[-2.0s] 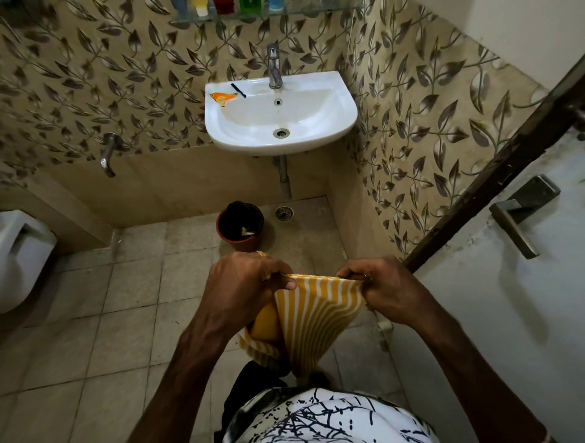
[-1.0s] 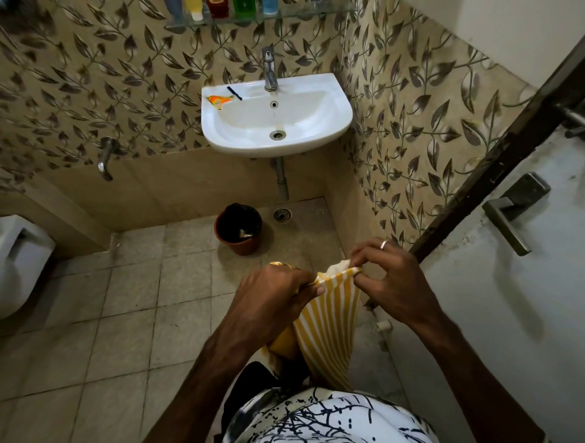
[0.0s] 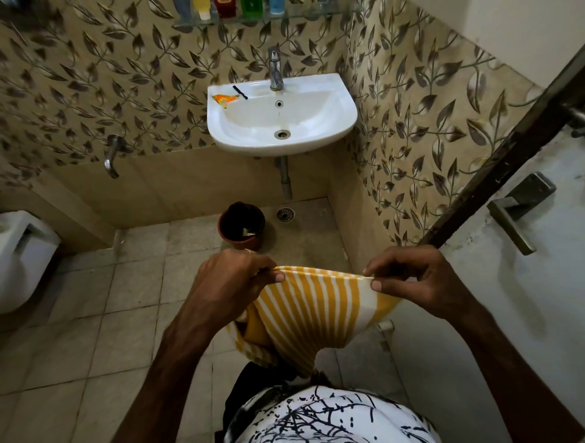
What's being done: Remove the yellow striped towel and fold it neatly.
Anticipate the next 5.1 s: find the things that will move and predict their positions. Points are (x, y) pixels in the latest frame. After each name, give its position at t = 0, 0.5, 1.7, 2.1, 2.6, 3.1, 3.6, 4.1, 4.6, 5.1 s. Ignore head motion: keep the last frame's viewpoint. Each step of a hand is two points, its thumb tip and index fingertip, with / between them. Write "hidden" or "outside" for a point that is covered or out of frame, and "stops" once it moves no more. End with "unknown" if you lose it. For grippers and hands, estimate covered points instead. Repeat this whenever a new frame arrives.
yellow striped towel: (303, 312) (315, 307) (308, 311) (312, 310) (311, 309) (308, 311) (305, 309) (290, 277) (278, 273) (293, 267)
left hand: (284, 269)/(283, 261) (294, 271)/(294, 260) (307, 227)/(297, 236) (297, 257)/(299, 238) (304, 253)/(304, 240) (288, 248)/(295, 238) (291, 251)/(293, 235) (247, 219)/(250, 205) (204, 211)/(206, 197) (198, 210)/(199, 198)
right hand: (373, 280)/(367, 273) (371, 262)/(364, 251) (304, 275)/(302, 267) (314, 259)/(312, 254) (313, 248)/(315, 254) (306, 252)/(301, 248) (308, 254)/(307, 252) (331, 269)/(336, 280) (364, 258)/(361, 243) (383, 231)/(384, 218)

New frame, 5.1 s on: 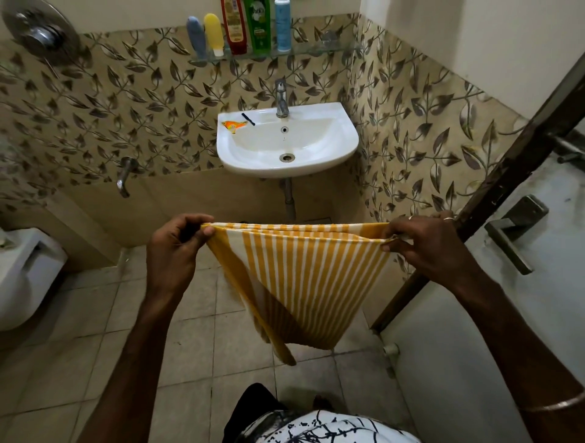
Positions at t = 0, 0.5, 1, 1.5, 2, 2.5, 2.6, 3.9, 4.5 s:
yellow striped towel: (297, 283) (299, 280) (302, 284) (293, 278) (287, 287) (306, 297) (314, 300) (287, 223) (278, 177)
left hand: (209, 227)/(210, 216) (206, 223)/(208, 215) (211, 217)/(215, 207) (237, 232)/(242, 222) (247, 257)/(253, 247) (275, 226)/(276, 206) (285, 220)/(287, 198) (256, 154)/(244, 128) (268, 226)/(276, 202)
right hand: (384, 249)/(385, 236) (383, 250)/(384, 247) (383, 232)/(382, 222) (363, 199)/(394, 186) (325, 242)/(347, 187) (348, 285)/(275, 217) (351, 287)/(271, 219) (316, 185)/(306, 157) (279, 53)/(273, 36)

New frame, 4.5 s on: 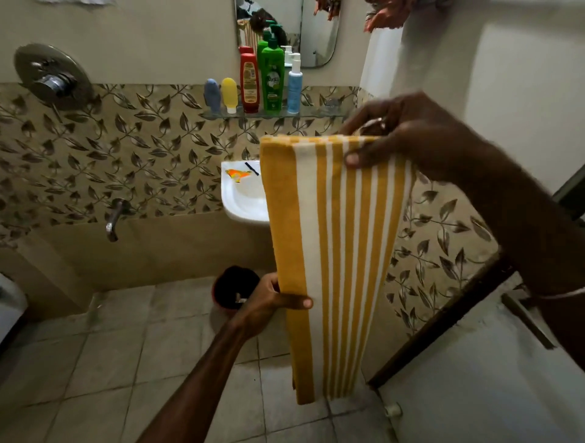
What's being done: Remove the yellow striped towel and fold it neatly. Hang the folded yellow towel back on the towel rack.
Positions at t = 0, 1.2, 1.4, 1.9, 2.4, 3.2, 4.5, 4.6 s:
yellow striped towel: (331, 260) (298, 275) (291, 282) (313, 235) (392, 80) outside outside outside
left hand: (310, 305)/(313, 275) (274, 264)/(277, 245) (273, 237)/(256, 204) (294, 177)/(298, 166) outside outside outside outside
right hand: (354, 157)/(343, 138) (327, 246)/(329, 236) (321, 240)/(334, 216) (356, 179)/(362, 162) outside outside outside outside

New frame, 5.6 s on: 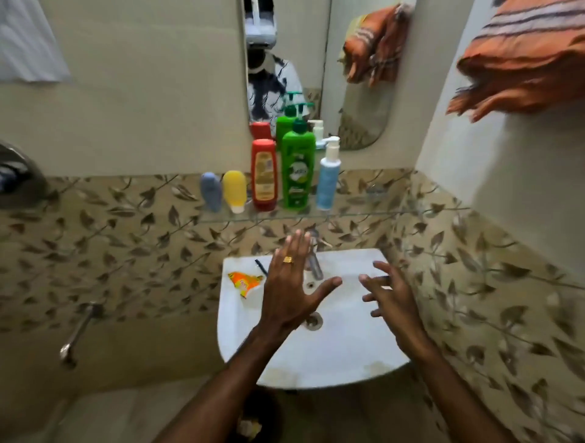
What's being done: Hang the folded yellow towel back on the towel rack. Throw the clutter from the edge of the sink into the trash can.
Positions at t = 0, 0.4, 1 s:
small black stick: (261, 269) (260, 268) (251, 305)
left hand: (339, 279)/(308, 234) (241, 291)/(221, 276) (225, 303)/(217, 287)
right hand: (362, 275)/(370, 262) (265, 292)/(258, 272) (245, 288)/(243, 283)

